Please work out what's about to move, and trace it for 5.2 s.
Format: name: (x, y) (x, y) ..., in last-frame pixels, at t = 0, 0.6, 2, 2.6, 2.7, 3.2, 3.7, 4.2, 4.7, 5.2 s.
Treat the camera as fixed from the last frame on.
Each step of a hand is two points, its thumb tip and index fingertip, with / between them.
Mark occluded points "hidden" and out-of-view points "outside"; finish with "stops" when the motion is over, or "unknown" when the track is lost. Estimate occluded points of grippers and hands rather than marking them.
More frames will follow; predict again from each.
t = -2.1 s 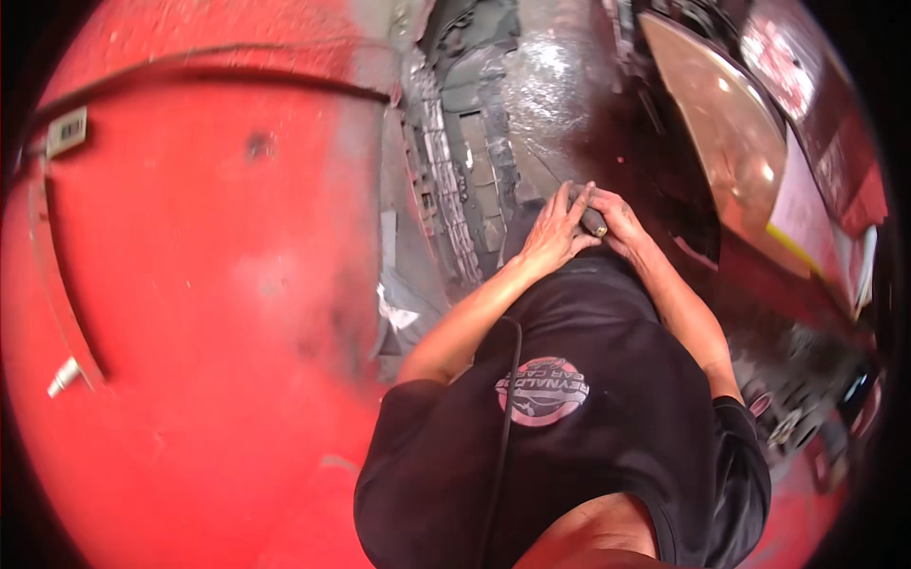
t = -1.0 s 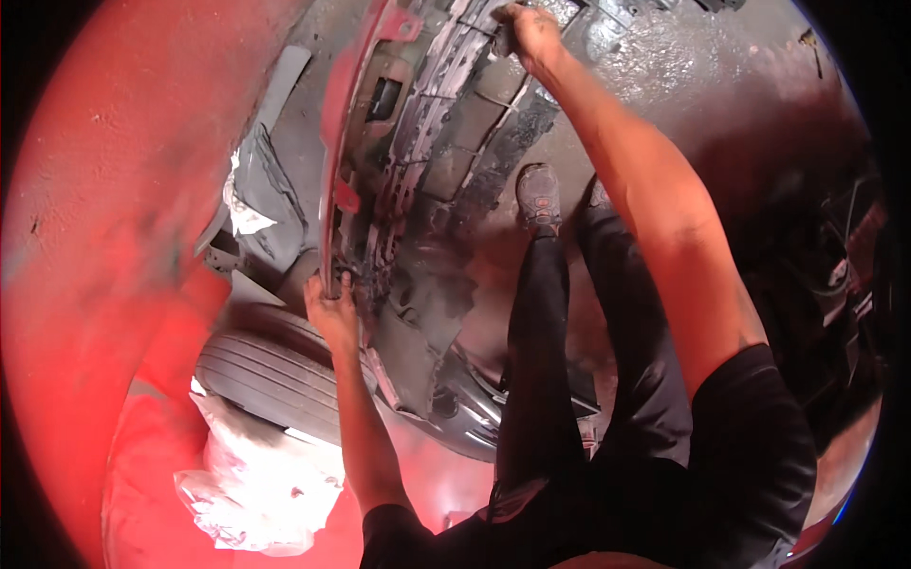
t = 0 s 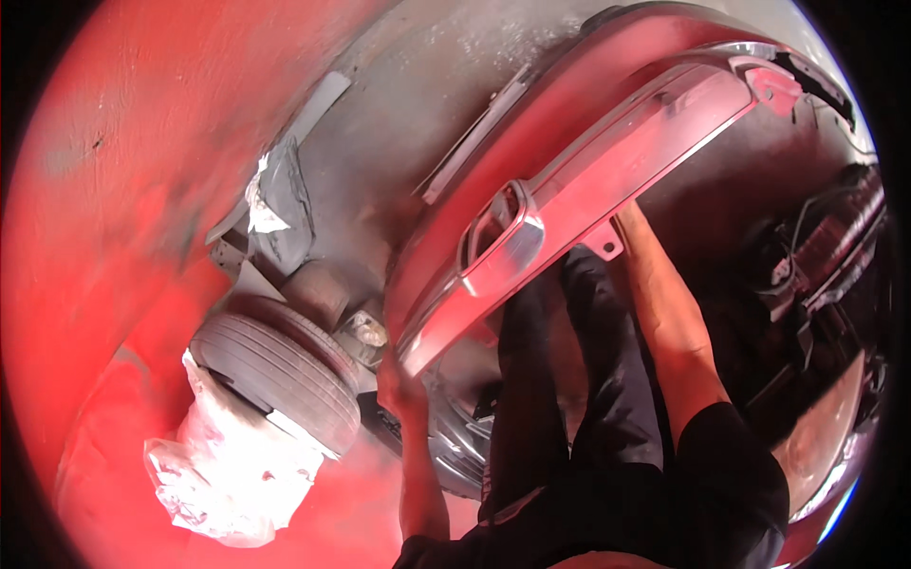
red car front bumper with grille: (548, 178) (518, 145) (497, 155) (479, 173) (481, 171) (481, 182) (460, 204) (451, 220) stops
long screwdriver with dark handle: (585, 75) (595, 95) (642, 156) (644, 151) (644, 146) (640, 152) (525, 251) (481, 285) (469, 286) (469, 279)
left hand: (401, 366)/(392, 349) (362, 215)/(367, 200) (344, 164)/(344, 154) (356, 152)/(352, 136) (366, 153)/(358, 132) (458, 299)/(447, 275) (405, 274)/(411, 271) (380, 247)/(385, 241) (360, 216)/(353, 217) (373, 223)/(364, 226)
right hand: (606, 157)/(596, 167) (598, 83)/(596, 93) (622, 184)/(622, 172) (623, 167)/(624, 155) (622, 165)/(623, 152) (615, 174)/(620, 164) (522, 284)/(522, 270) (482, 320)/(480, 304) (479, 315)/(475, 298) (474, 308)/(476, 288)

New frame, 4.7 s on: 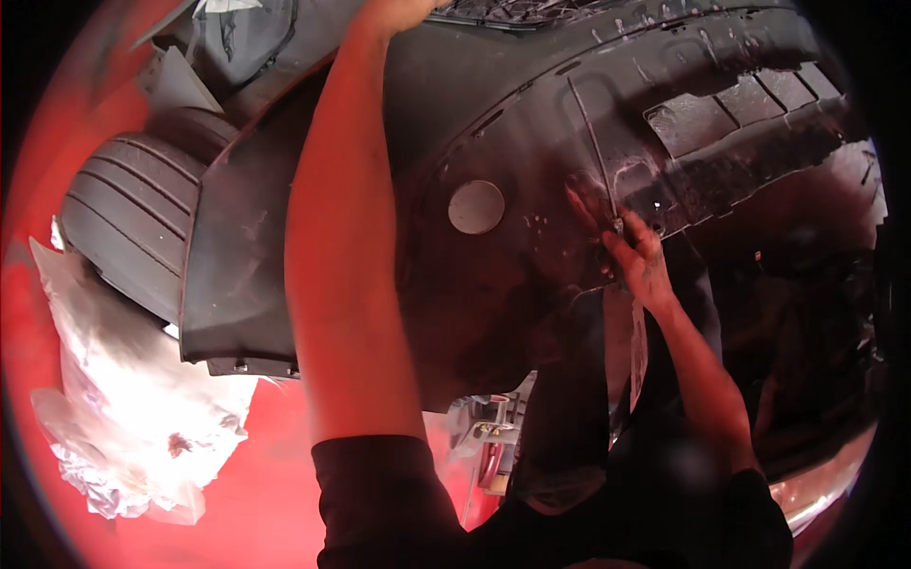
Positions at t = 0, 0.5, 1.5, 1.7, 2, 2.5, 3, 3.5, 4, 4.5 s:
red car front bumper with grille: (598, 64) (601, 66) (611, 63) (619, 54) (640, 50) (614, 46) (601, 45) (604, 47) (614, 48) (645, 36)
long screwdriver with dark handle: (606, 182) (612, 172) (608, 119) (635, 116) (647, 95) (645, 80) (654, 80) (642, 78) (640, 101) (618, 14)
left hand: outside (466, 5)/(433, 11) (463, 0)/outside (456, 7)/outside (453, 9)/outside outside outside outside outside outside
right hand: (611, 237)/(605, 205) (612, 223)/(614, 191) (613, 172)/(606, 146) (632, 157)/(627, 136) (645, 138)/(641, 115) (643, 132)/(645, 106) (646, 133)/(655, 106) (637, 124)/(634, 99) (637, 128)/(631, 106) (600, 10)/(599, 6)

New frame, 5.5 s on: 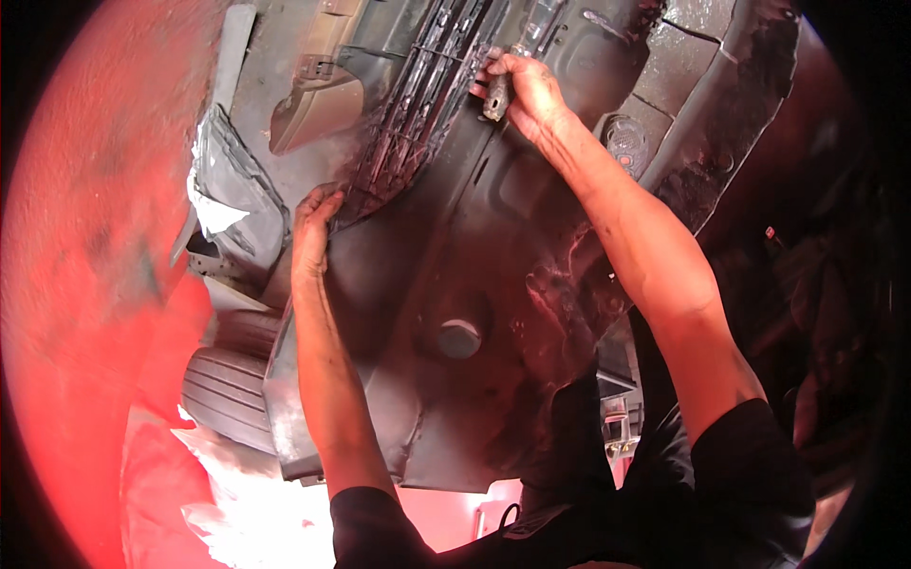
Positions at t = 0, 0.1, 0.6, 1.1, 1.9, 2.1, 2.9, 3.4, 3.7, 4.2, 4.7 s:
red car front bumper with grille: (527, 64) (527, 63) (529, 68) (527, 64) (533, 55) (533, 54) (529, 73) (519, 79) stops
long screwdriver with dark handle: (510, 57) (504, 53) (494, 41) (510, 46) outside outside (514, 56) (498, 70) (497, 74) (498, 70) (498, 64)
left hand: (339, 195)/(344, 186) (339, 195)/(345, 186) (339, 195)/(345, 185) (338, 198)/(346, 184) (332, 199)/(343, 188) (334, 195)/(343, 186) (339, 194)/(327, 193) (338, 189)/(316, 199) (333, 186)/(314, 196) stops
right hand: (487, 64)/(488, 57) (482, 63)/(486, 57) (474, 48)/(479, 56) (479, 57)/(484, 57) outside outside (491, 87)/(490, 76) (469, 103)/(487, 96) (469, 103)/(488, 99) (468, 102)/(488, 99) (474, 90)/(485, 98)

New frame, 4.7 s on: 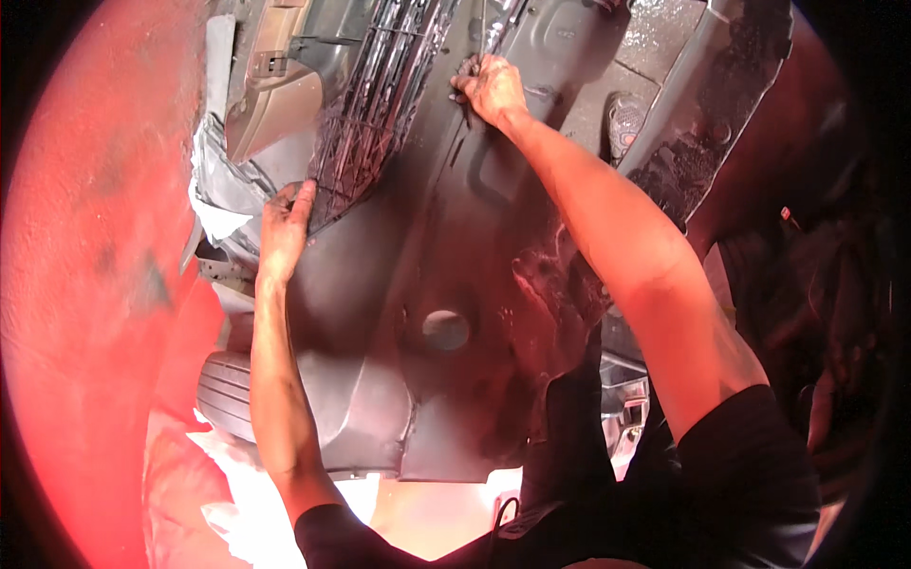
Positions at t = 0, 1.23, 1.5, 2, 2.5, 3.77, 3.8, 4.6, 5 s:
red car front bumper with grille: (498, 64) (500, 28) (514, 25) (514, 35) outside (537, 37) (518, 53) (512, 38) (509, 39)
long screwdriver with dark handle: (481, 51) (486, 34) (522, 20) outside (710, 28) (775, 148) (744, 116) outside outside
left hand: (312, 189)/(305, 197) (321, 188)/(301, 194) (322, 189)/(302, 194) (322, 192)/(305, 197) (323, 189)/(316, 188) (343, 167)/(325, 167) (340, 165)/(322, 166) (332, 185)/(325, 201) (331, 185)/(319, 199)
right hand: (459, 80)/(471, 87) (455, 52)/(454, 48) (498, 34)/(498, 29) outside (715, 191)/(707, 135) (790, 276)/(805, 207) (788, 244)/(801, 169) outside outside

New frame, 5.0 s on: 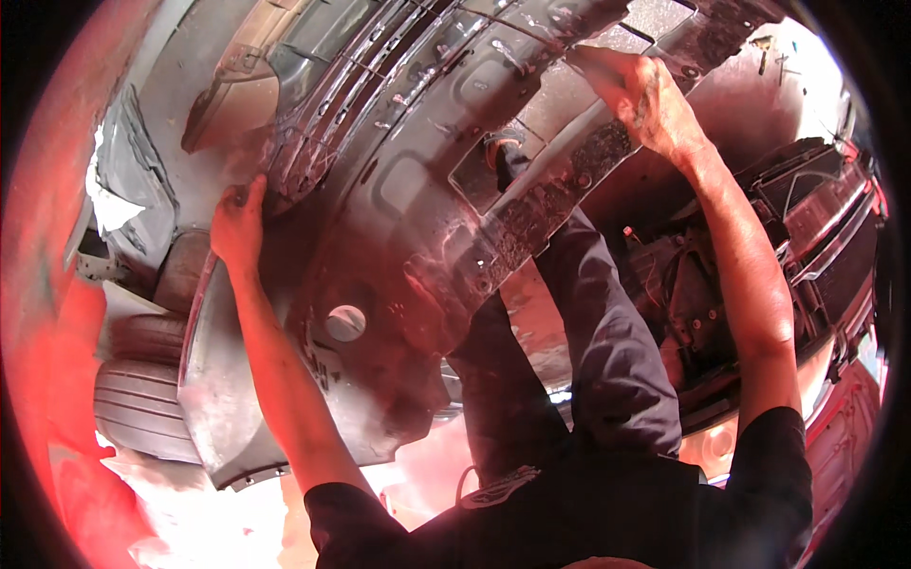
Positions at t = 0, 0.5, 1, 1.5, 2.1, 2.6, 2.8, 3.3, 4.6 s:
red car front bumper with grille: (441, 78) (441, 75) (451, 69) (464, 52) (491, 28) (482, 18) (479, 25) (434, 35) (483, 6)
long screwdriver with dark handle: (544, 43) (537, 17) (640, 9) (646, 3) outside outside outside outside outside
left hand: (260, 177)/(235, 189) (262, 178)/(236, 189) (255, 187)/(245, 201) (227, 197)/(217, 209) (222, 208)/(214, 234) (211, 214)/(208, 242) (213, 218)/(209, 242) (185, 221)/(182, 255) (212, 231)/(207, 268)
right hand: (607, 83)/(584, 52) (592, 40)/(600, 41) (666, 17)/(668, 7) (668, 35)/(664, 21) outside outside outside outside outside

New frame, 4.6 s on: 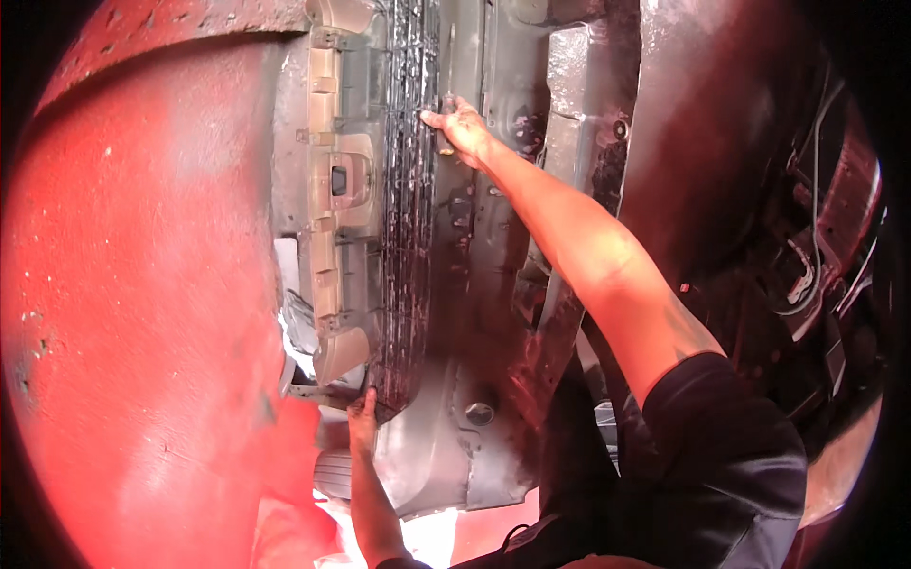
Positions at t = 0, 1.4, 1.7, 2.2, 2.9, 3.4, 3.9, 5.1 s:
red car front bumper with grille: (448, 192) (462, 193) (480, 193) (492, 199) (511, 188) (500, 205) (511, 193) (403, 153)
long screwdriver with dark handle: (448, 102) (475, 104) (486, 112) (503, 113) (529, 81) (543, 57) (598, 157) (674, 378)
left hand: (372, 389)/(376, 403) (410, 412)/(402, 424) (422, 408)/(413, 420) (352, 260)/(328, 248) (399, 260)/(392, 218) (382, 268)/(381, 251) (386, 246)/(391, 219) (290, 187)/(283, 184)
right hand: (418, 115)/(430, 107) (463, 99)/(461, 113) (455, 135)/(465, 110) (481, 145)/(485, 119) (513, 99)/(502, 75) (514, 70)/(518, 82) (570, 198)/(576, 175) (630, 422)/(635, 384)

